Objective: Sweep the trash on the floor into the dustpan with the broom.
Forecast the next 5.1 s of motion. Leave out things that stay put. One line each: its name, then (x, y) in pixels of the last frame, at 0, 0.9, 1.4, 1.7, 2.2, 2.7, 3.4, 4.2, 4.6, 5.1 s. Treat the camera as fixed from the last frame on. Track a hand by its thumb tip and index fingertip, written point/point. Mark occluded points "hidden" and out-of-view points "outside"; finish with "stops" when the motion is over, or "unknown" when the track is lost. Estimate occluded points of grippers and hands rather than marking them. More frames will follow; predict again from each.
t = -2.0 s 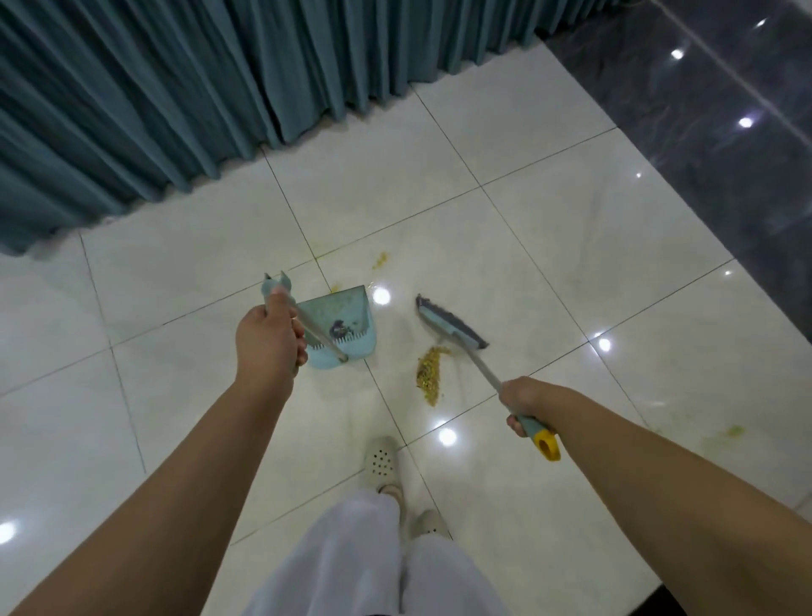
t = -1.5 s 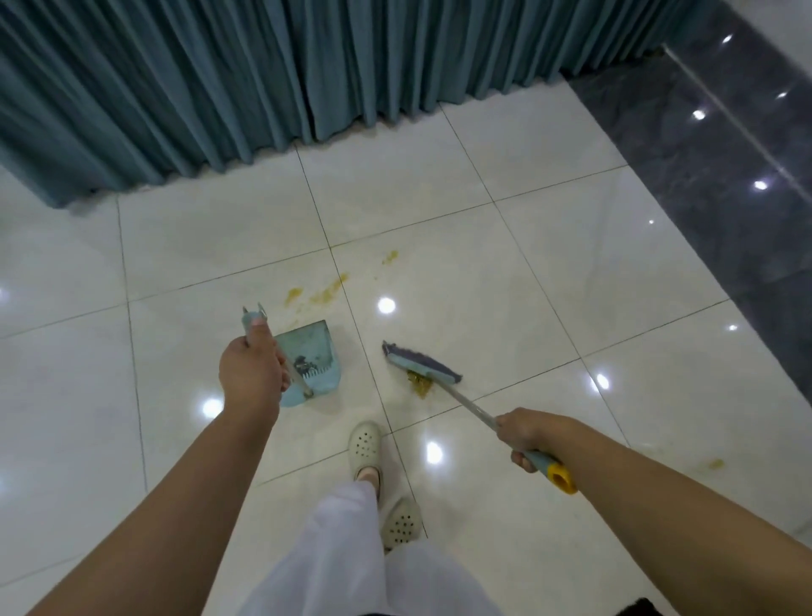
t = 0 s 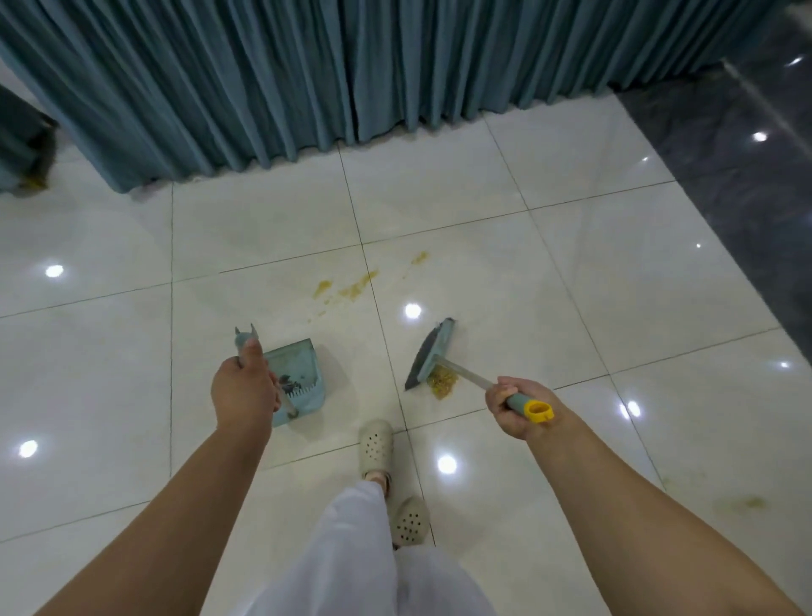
teal broom with yellow handle tip: (469, 376) (506, 327) (471, 386) (460, 420) (478, 426) (446, 433) (429, 420) (424, 481) (399, 470) (391, 476)
teal long-handled dustpan: (293, 381) (357, 354) (352, 362) (345, 379) (337, 398) (348, 397) (333, 399) (300, 424) (291, 426) (269, 429)
pile of yellow crumbs: (441, 380) (438, 374) (438, 374) (420, 382) (396, 381) (411, 381) (343, 409) stops
left hand: (246, 336)/(269, 372) (321, 317)/(328, 349) (317, 334)/(308, 367) (318, 338)/(305, 370) (323, 356)/(303, 385) (336, 348)/(313, 371) (317, 361)/(292, 383) (282, 386)/(257, 410) (279, 380)/(252, 404) (263, 382)/(238, 406)
right hand: (496, 380)/(494, 381) (519, 353)/(524, 356) (487, 427)/(488, 422) (481, 474)/(481, 469) (490, 470)/(490, 467) (448, 473)/(449, 472) (443, 464)/(443, 455) (439, 530)/(444, 526) (401, 511)/(403, 516) (408, 523)/(415, 513)

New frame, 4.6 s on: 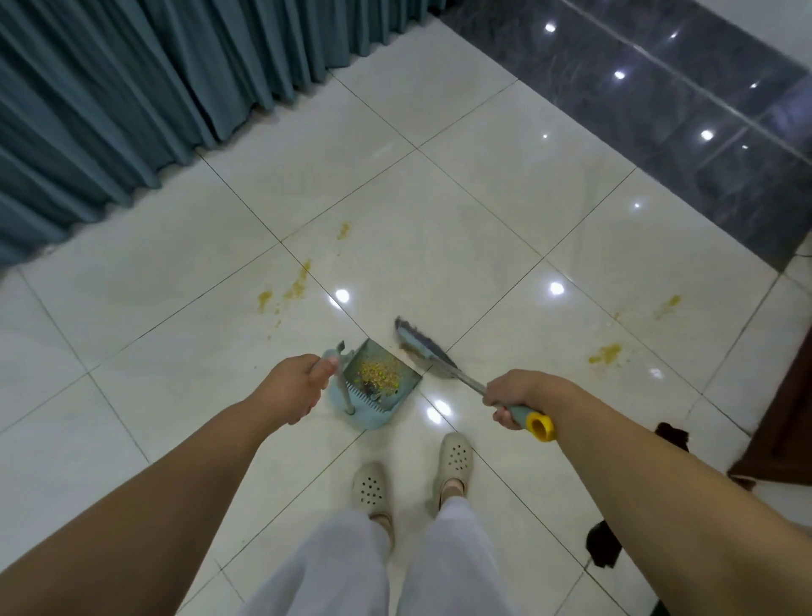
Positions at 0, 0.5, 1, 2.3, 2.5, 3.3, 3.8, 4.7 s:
teal broom with yellow handle tip: (467, 380) (469, 382) (433, 402) (426, 461) (439, 463) (417, 507) (435, 455) (339, 589)
teal long-handled dustpan: (370, 385) (355, 396) (334, 405) (323, 469) (332, 485) (302, 543) (265, 564) outside
left hand: (337, 351)/(323, 387) (327, 358)/(312, 394) (301, 373)/(284, 409) (255, 438)/(244, 476) (257, 455)/(245, 499) (207, 518)/(189, 570) (149, 553)/(125, 612) outside
right hand: (488, 407)/(490, 411) (508, 403)/(502, 399) (457, 423)/(460, 428) (459, 472)/(462, 474) (479, 479)/(483, 484) (463, 523)/(455, 508) (459, 478)/(468, 482) outside

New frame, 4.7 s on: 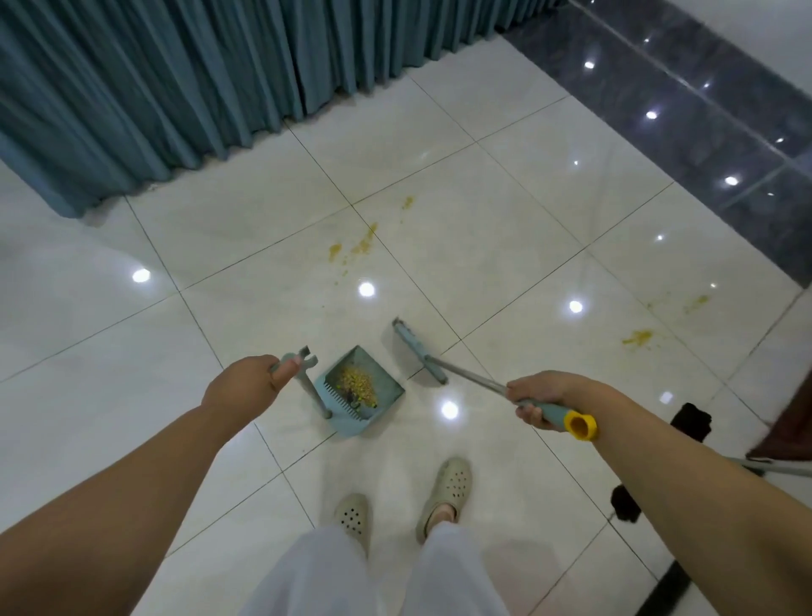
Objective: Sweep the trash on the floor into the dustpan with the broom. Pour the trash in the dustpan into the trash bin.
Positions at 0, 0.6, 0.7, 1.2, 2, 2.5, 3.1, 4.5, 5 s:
teal broom with yellow handle tip: (477, 378) (411, 435) (417, 431) (418, 396) (381, 430) (456, 409) (561, 341) outside outside
teal long-handled dustpan: (355, 391) (315, 424) (313, 426) (277, 441) (259, 455) (318, 411) (473, 285) (549, 466) outside
pile of yellow crumbs: (357, 386) (357, 386) (357, 386) (357, 386) (260, 448) (323, 405) (480, 282) (561, 478) outside
left hand: (295, 354)/(268, 390) (253, 386)/(229, 423) (250, 389)/(225, 425) (196, 409)/(168, 451) (206, 428)/(188, 476) (298, 358)/(275, 399) (456, 242)/(423, 269) (579, 394)/(522, 368) outside/(515, 595)
right hand: (507, 400)/(509, 401) (450, 449)/(445, 446) (455, 446)/(447, 442) (434, 413)/(444, 420) (411, 451)/(418, 459) (477, 429)/(482, 439) (575, 362)/(574, 367) outside outside

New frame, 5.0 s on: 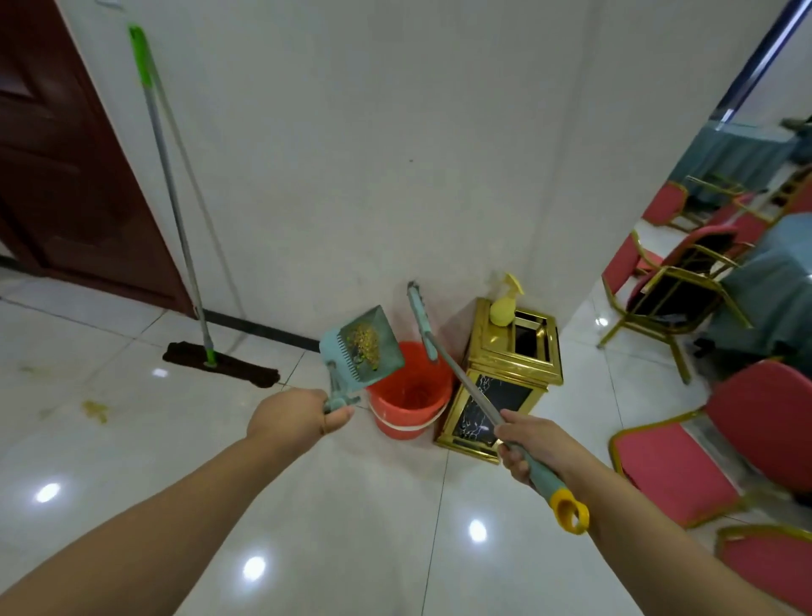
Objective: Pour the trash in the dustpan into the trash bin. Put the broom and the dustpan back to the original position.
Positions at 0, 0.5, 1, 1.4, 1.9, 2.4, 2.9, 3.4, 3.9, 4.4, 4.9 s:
teal broom with yellow handle tip: (475, 391) (505, 401) (521, 407) (527, 411) (512, 413) (412, 411) (280, 475) (224, 530) (217, 565) (224, 513) (279, 325)
teal long-handled dustpan: (359, 353) (407, 352) (429, 373) (433, 376) (406, 377) (301, 461) (221, 542) (193, 572) (205, 568) (218, 507) (254, 372)
pile of yellow crumbs: (365, 344) (402, 368) (421, 398) hidden hidden hidden hidden hidden hidden hidden hidden
left hand: (351, 405)/(318, 418) (411, 430)/(382, 418) (394, 496)/(377, 477) (403, 496)/(386, 474) (419, 428)/(388, 442) (268, 430)/(268, 479) (208, 514)/(218, 565) (225, 545)/(238, 589) (263, 552)/(272, 573) (277, 526)/(277, 535) (297, 363)/(303, 370)
right hand: (491, 433)/(488, 425) (521, 438)/(518, 425) (536, 444)/(532, 433) (543, 446)/(540, 438) (528, 450)/(529, 440) (438, 434)/(433, 432) (300, 476)/(297, 482) (245, 526)/(241, 536) (234, 575)/(238, 587) (226, 514)/(235, 528) (286, 322)/(271, 313)

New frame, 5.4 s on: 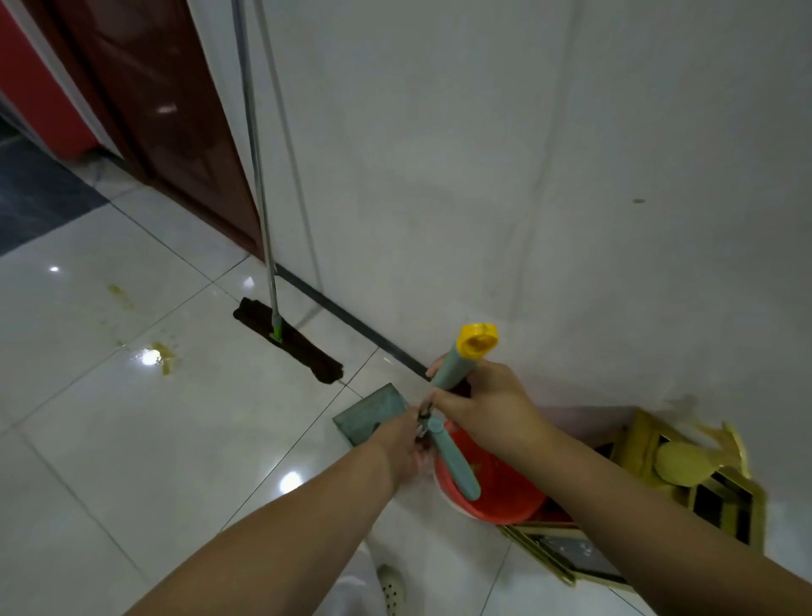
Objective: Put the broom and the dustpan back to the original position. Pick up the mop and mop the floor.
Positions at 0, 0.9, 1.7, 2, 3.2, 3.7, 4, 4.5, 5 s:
teal broom with yellow handle tip: (431, 391) (475, 314) stops
teal long-handled dustpan: (373, 420) (405, 329) (413, 411) stops
flat mop with green grip: (255, 159) (255, 159) (255, 159) (255, 159) (273, 100) (292, 130) (275, 117) (241, 85) (228, 157)
left hand: (430, 406)/(438, 413) (463, 321)/(467, 315) (462, 302)/(470, 294) (340, 295)/(351, 284) (90, 184)/(101, 180) (99, 204)/(111, 202) (96, 218)/(108, 210) (20, 257)/(27, 247) outside
right hand: (431, 390)/(430, 383) (482, 273)/(481, 266) (501, 318)/(496, 313) (426, 315)/(414, 313) (196, 119)/(197, 125) (241, 123)/(242, 128) (220, 119)/(221, 127) (155, 92)/(159, 97) (96, 160)/(105, 163)

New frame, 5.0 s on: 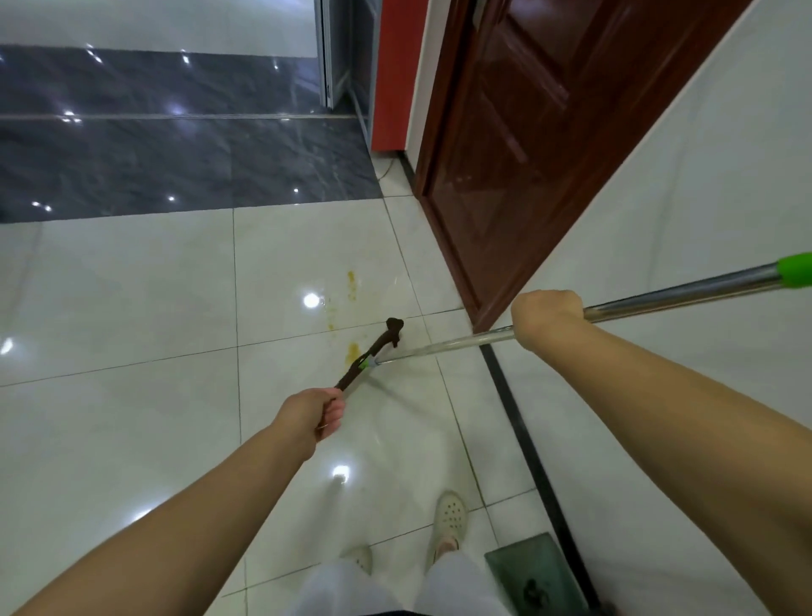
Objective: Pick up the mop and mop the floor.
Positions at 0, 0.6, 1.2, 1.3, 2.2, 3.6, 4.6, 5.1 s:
flat mop with green grip: (590, 314) (557, 475) outside outside outside (365, 384) (490, 441) (507, 424)
left hand: (336, 398)/(342, 400) (349, 459)/(353, 466) outside outside outside (360, 379)/(366, 380) (475, 428)/(485, 436) (484, 412)/(496, 420)
right hand: (535, 326)/(531, 322) (493, 483)/(488, 469) outside outside outside (363, 403)/(367, 379) (513, 468)/(529, 470) (526, 453)/(547, 451)

